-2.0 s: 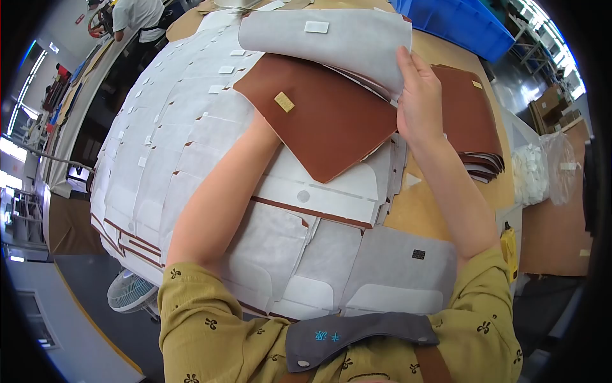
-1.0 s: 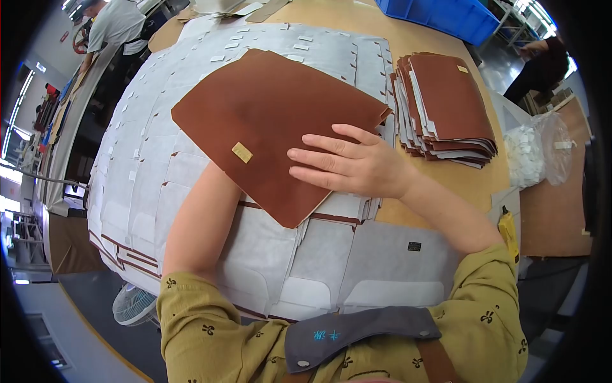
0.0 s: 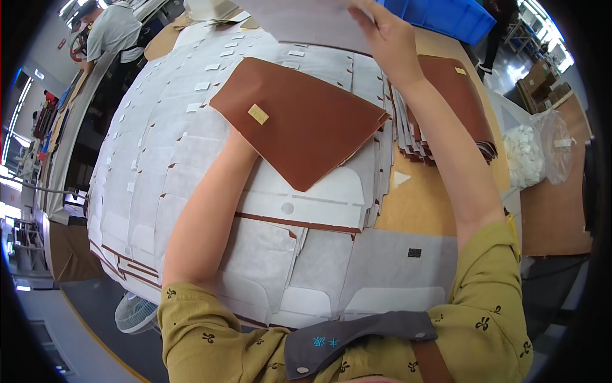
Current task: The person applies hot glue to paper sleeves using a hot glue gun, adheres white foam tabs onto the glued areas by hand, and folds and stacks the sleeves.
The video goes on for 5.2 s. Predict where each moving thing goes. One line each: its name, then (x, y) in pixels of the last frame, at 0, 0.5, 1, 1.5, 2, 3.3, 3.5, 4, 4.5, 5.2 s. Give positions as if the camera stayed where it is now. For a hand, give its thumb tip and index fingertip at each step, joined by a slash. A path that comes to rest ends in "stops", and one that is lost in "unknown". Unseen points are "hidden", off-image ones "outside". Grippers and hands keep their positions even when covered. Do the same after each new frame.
bunch of brown sleeves with white backing: (304, 163) (314, 169) (291, 135) (284, 118) (325, 102) (321, 68) (321, 65) (316, 63) stops
brown sleeve with white backing and gold clasp: (311, 19) (284, 113) (281, 113) (277, 107) (296, 40) (323, 50) (328, 44) (361, 51) hidden hidden
right hand: (352, 15)/(349, 6) (358, 107)/(331, 99) (342, 149)/(317, 139) (329, 150)/(316, 132) (359, 23)/(358, 47) (373, 35)/(382, 30) (376, 44)/(380, 31) (523, 186)/(512, 179) (464, 287)/(465, 284) (460, 289)/(461, 285)

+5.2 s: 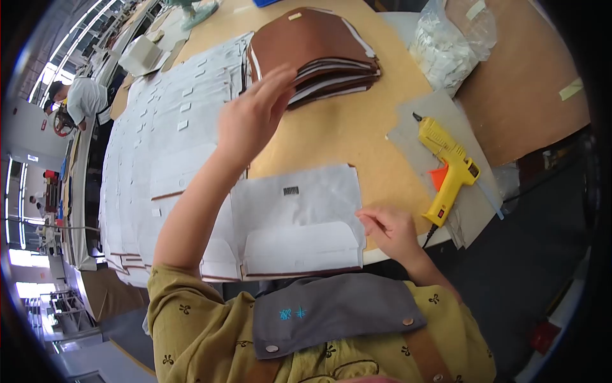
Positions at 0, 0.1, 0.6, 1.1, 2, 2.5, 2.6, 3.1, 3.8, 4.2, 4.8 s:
brown sleeve with white backing and black patch: (299, 218) (299, 218) (299, 218) (299, 218) (299, 218) (299, 218) (299, 218) (299, 218) (299, 218) (299, 218) (296, 179)
brown sleeve with white backing and black patch: (306, 40) (306, 40) (309, 35) outside (260, 248) (301, 309) (303, 305) (292, 271) (303, 241) stops
left hand: (291, 98)/(292, 77) (306, 67)/(302, 49) (311, 54)/(312, 42) outside (215, 300)/(208, 277) (271, 325)/(255, 283) (269, 335)/(255, 286) (256, 303)/(249, 290) (242, 257)/(240, 241) (250, 255)/(230, 229) (252, 257)/(235, 229)
right hand: (362, 221)/(362, 215) (363, 221)/(362, 215) (364, 222)/(360, 214) (363, 218)/(359, 213) (329, 264)/(308, 244) (344, 310)/(310, 307) (351, 304)/(315, 301) (352, 290)/(319, 280) (353, 226)/(353, 205) (354, 216)/(353, 188) (338, 180)/(357, 162)

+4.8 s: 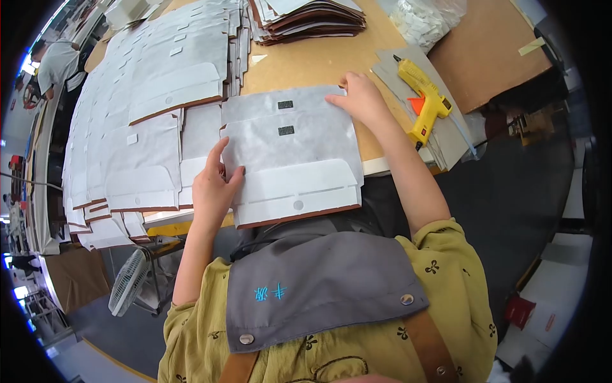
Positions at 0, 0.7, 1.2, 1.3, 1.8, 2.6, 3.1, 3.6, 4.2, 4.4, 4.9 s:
brown sleeve with white backing and black patch: (285, 103) (285, 100) (300, 69) stops
brown sleeve with white backing and black patch: (295, 166) (293, 155) (308, 106) (302, 69) (302, 69) (302, 69) (302, 69) (302, 69) (302, 69) (302, 69) (301, 81)
brown sleeve with white backing and black patch: (301, 4) (301, 4) (301, 4) (301, 4) outside outside (306, 149) (307, 152) (312, 145) stops
left hand: (240, 172)/(225, 141) (243, 168)/(234, 144) (261, 126)/(257, 112) (260, 126)/(257, 111) (251, 122)/(247, 109) (241, 117)/(244, 112) (197, 127)/(240, 128) (249, 143)/(251, 151) (259, 148)/(237, 111) (252, 116)/(241, 83) (258, 89)/(244, 88)
right hand: (329, 98)/(346, 86) (340, 120)/(348, 81) (353, 73)/(357, 48) (343, 50)/(346, 27) (290, 13)/(289, 7) outside (359, 50)/(352, 54) (361, 112)/(362, 90) (355, 99)/(355, 70) (347, 76)/(352, 51) (343, 76)/(360, 77)

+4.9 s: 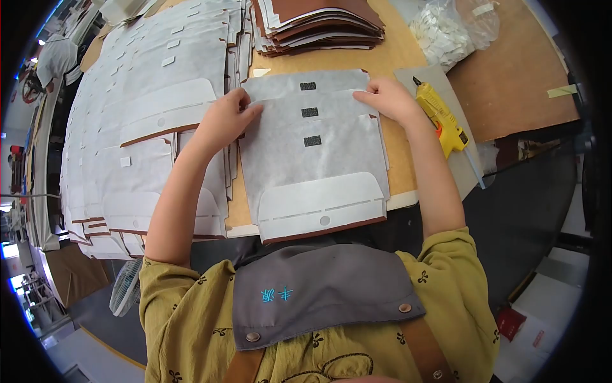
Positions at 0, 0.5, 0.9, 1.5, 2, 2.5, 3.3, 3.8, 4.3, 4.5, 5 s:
yellow hot glue gun: (445, 120) (445, 120) (445, 128) (443, 126) (506, 144) (554, 196) (425, 163) (421, 164) (386, 171) stops
left hand: (260, 113)/(244, 109) (260, 109)/(248, 93) (316, 109)/(319, 99) (417, 145)/(422, 135) (413, 145)/(423, 128) (402, 148)/(408, 137) (282, 155)/(280, 144) (278, 129)/(272, 123) (272, 153)/(275, 139) stops
right hand: (356, 99)/(374, 101) (360, 101)/(374, 100) (442, 138)/(457, 150) (438, 150)/(444, 150) (493, 181)/(491, 158) (536, 246)/(537, 200) (412, 209)/(394, 165) (409, 203)/(394, 159) (380, 197)/(372, 167) stops

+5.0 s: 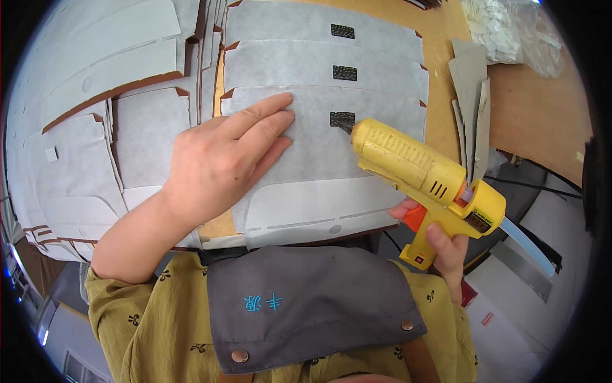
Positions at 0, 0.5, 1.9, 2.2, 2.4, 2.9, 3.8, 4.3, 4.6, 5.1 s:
yellow hot glue gun: (432, 187) (428, 187) (435, 179) (435, 180) (427, 173) (434, 181) (432, 184) (436, 185) (428, 177) (437, 182)
right hand: (427, 228)/(419, 183) (424, 227)/(417, 183) (435, 218)/(425, 179) (433, 219)/(423, 179) (426, 214)/(416, 173) (432, 219)/(421, 181) (430, 223)/(420, 184) (433, 222)/(425, 184) (426, 219)/(420, 176) (435, 219)/(426, 180)

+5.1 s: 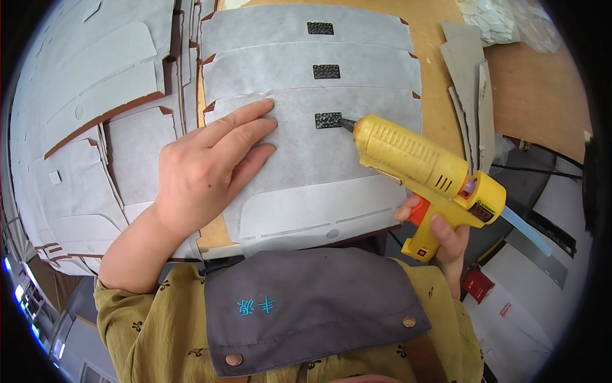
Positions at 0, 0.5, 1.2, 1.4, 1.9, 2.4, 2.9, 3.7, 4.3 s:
yellow hot glue gun: (433, 178) (428, 180) (432, 182) (431, 181) (432, 173) (429, 175) (425, 180) (443, 180) (496, 126)
left hand: (264, 147)/(266, 128) (266, 147)/(269, 128) (262, 147)/(266, 129) (263, 148)/(265, 128) (262, 148)/(264, 129) (256, 150)/(264, 128) (255, 148)/(264, 126) (265, 149)/(271, 129) (192, 171)/(247, 108)
right hand: (433, 219)/(422, 176) (428, 224)/(419, 180) (429, 222)/(420, 180) (429, 221)/(421, 178) (431, 214)/(423, 170) (430, 217)/(421, 173) (426, 224)/(417, 180) (439, 216)/(426, 176) (504, 128)/(485, 110)

